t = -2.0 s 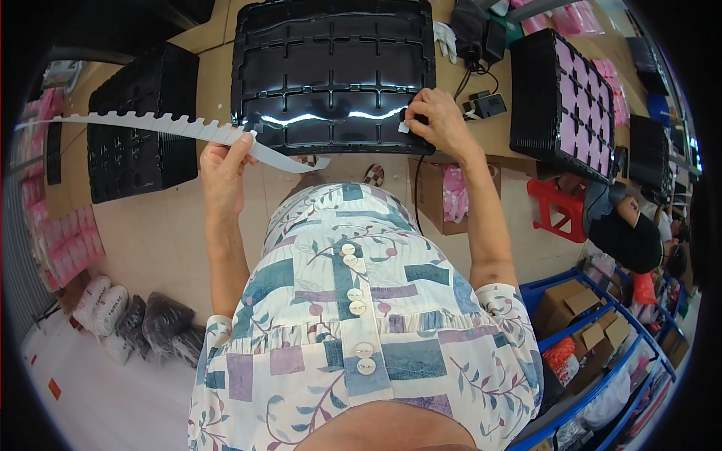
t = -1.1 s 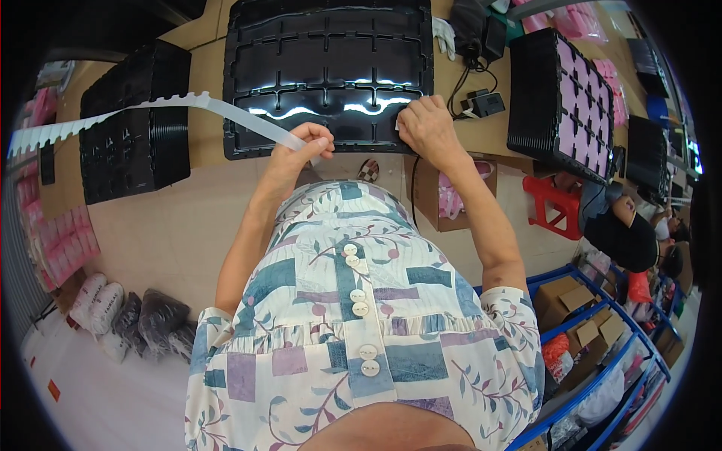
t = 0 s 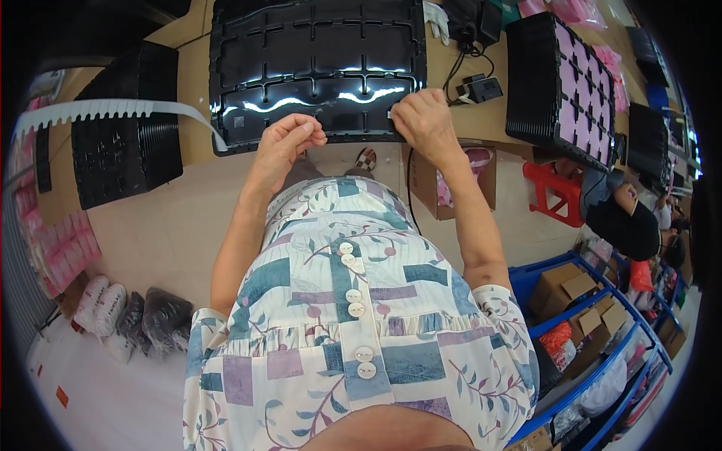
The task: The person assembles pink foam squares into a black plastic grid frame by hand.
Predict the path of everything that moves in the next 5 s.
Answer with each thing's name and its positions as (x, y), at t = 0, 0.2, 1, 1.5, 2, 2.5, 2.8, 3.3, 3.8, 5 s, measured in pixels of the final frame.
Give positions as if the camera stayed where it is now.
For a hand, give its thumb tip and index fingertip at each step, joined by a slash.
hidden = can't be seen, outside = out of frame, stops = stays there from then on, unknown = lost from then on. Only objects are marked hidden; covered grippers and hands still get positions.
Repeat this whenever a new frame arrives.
small white adhesive tab: (390, 114) (390, 114) (387, 115) (390, 115) (391, 115) (390, 115) (417, 123) (457, 136) hidden hidden
right hand: (397, 119)/(401, 114) (404, 140)/(405, 139) (392, 116)/(399, 113) (390, 114)/(401, 106) (394, 114)/(401, 103) (398, 108)/(401, 106) (393, 114)/(397, 114) (456, 137)/(459, 138) (480, 148)/(479, 149) outside

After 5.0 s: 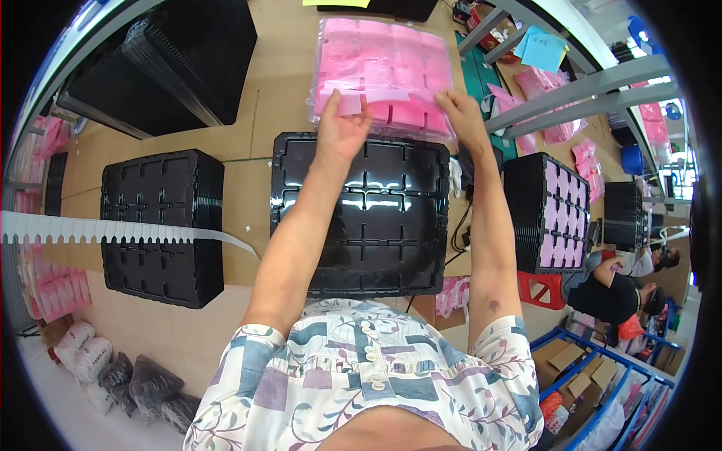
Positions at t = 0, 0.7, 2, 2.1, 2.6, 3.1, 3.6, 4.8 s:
pink foam sheet of linked squares: (384, 70) (373, 184) (362, 216) stops
left hand: (344, 95)/(348, 94) (292, 205)/(295, 203) (283, 262)/(276, 255) (285, 264)/(278, 256) (289, 264)/(286, 261) (288, 264)/(283, 264) (290, 270)/(287, 261) (325, 245)/(321, 223)
right hand: (438, 95)/(442, 100) (442, 205)/(437, 206) (433, 269)/(435, 274) (432, 270)/(435, 275) (433, 270)/(437, 275) (432, 269)/(435, 274) (429, 271)/(438, 266) (414, 225)/(426, 206)

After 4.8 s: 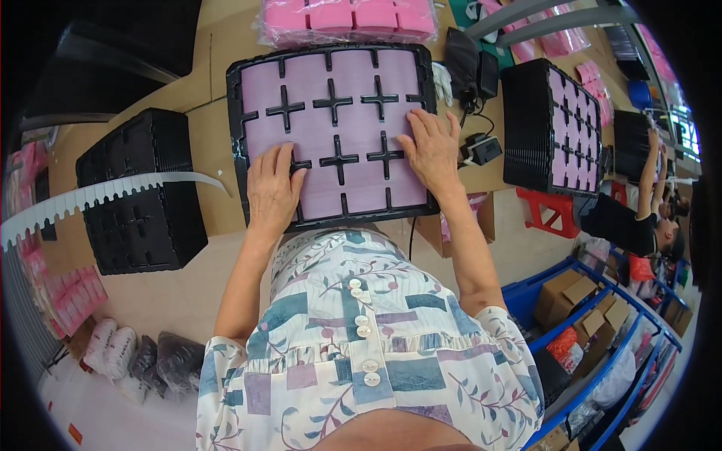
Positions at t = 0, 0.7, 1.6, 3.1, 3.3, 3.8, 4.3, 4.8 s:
black plastic grid tray: (335, 133) (335, 133) (341, 138) (539, 127) (549, 124) (556, 124) (560, 118) (565, 123)
pink foam sheet of linked squares: (335, 133) (335, 133) (341, 138) (541, 126) (550, 123) (557, 124) (560, 118) (565, 123)
left hand: (300, 172)/(290, 148) (295, 106)/(271, 89) (275, 195)/(225, 158) (488, 145)/(476, 108) (502, 144)/(499, 104) (516, 152)/(512, 111) (524, 150)/(521, 110) (325, 158)/(304, 138)
right hand: (400, 137)/(411, 116) (402, 95)/(413, 71) (415, 176)/(443, 136) (577, 178)/(580, 176) (547, 157)/(565, 153) (524, 154)/(542, 146) (536, 152)/(552, 144) (553, 180)/(559, 171)

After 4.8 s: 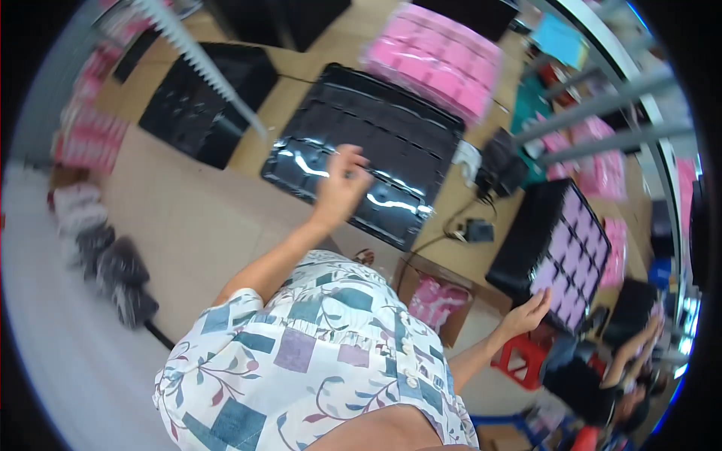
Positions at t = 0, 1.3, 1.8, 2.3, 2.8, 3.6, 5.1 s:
long white notched adhesive tab strip: (203, 64) (208, 111) (226, 103) (233, 105) (173, 139) (232, 97) (248, 111)
small white adhesive tab: hidden hidden (278, 159) (296, 172) (412, 219) (405, 218) (405, 235)
left hand: (363, 176)/(356, 152) (259, 161)/(263, 153) (271, 153)/(272, 150) (282, 148)/(284, 151) (257, 222)/(253, 221) (316, 194)/(314, 196) (320, 188)/(322, 190)
right hand: (540, 294)/(549, 289) (270, 176)/(260, 177) (283, 163)/(289, 163) (306, 172)/(309, 169) (417, 214)/(424, 215) (409, 217)/(416, 215) (419, 230)/(417, 233)

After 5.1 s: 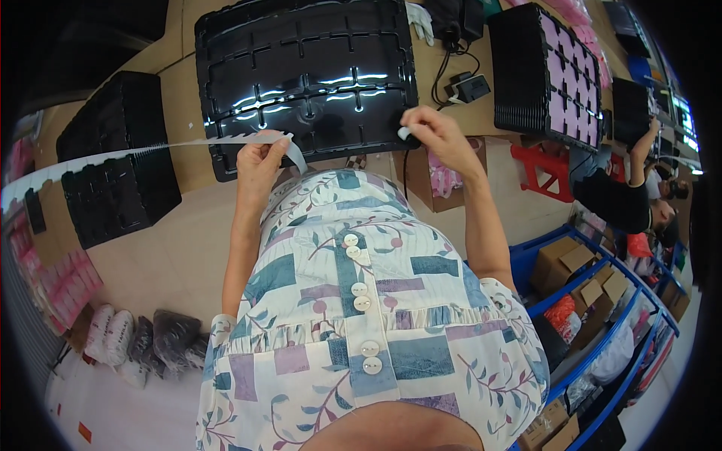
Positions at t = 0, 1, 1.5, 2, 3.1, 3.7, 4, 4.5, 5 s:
long white notched adhesive tab strip: (152, 148) (154, 146) (152, 144) (156, 143) (159, 127) (178, 112) (159, 114) (180, 121) (163, 161)
small white adhesive tab: (404, 133) (391, 127) (390, 128) (389, 126) (462, 137) hidden hidden hidden hidden
small white adhesive tab: hidden hidden hidden hidden hidden hidden (318, 144) (283, 139) (256, 136)
left hand: (285, 140)/(289, 140) (288, 136)/(290, 138) (287, 134)/(289, 136) (287, 134)/(290, 138) (279, 138)/(283, 139) (321, 151)/(321, 144) (314, 146)/(319, 140) (268, 146)/(281, 146) (233, 188)/(241, 187)
right hand: (416, 122)/(414, 124) (390, 130)/(399, 112) (395, 125)/(398, 120) (394, 122)/(396, 118) (466, 138)/(467, 133) (334, 143)/(334, 134) (326, 141)/(327, 132) (295, 154)/(298, 149) (254, 134)/(258, 126)

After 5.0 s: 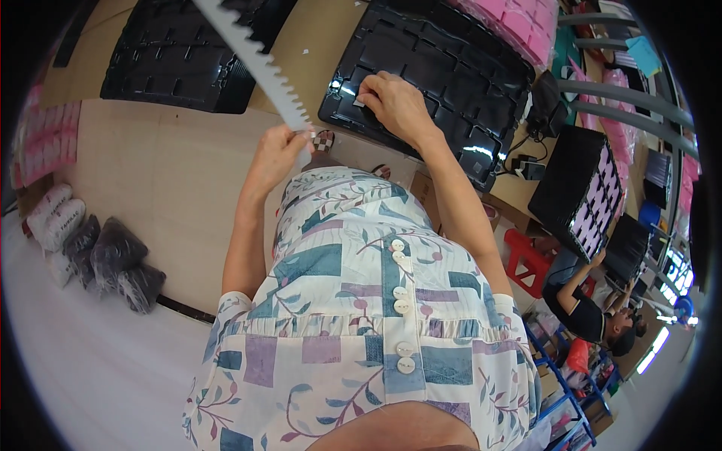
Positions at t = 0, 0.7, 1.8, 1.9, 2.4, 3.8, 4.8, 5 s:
long white notched adhesive tab strip: (257, 62) (307, 48) (305, 47) (292, 47) (305, 51) (334, 51) (295, 53) (297, 57)
small white adhesive tab: (360, 101) (357, 101) (412, 103) (400, 110) hidden (372, 109) (372, 122) (365, 109)
left hand: (307, 131)/(311, 136) (331, 106)/(335, 109) (326, 104)/(332, 106) (324, 105)/(331, 104) (335, 106)/(338, 104) (346, 108)/(347, 110) (341, 113)/(343, 112) (337, 114)/(340, 112)
right hand: (360, 98)/(365, 94) (364, 92)/(369, 93) (411, 103)/(411, 106) (408, 108)/(407, 113) (367, 110)/(372, 110) (378, 108)/(382, 100) (384, 118)/(384, 115) (369, 108)/(376, 105)

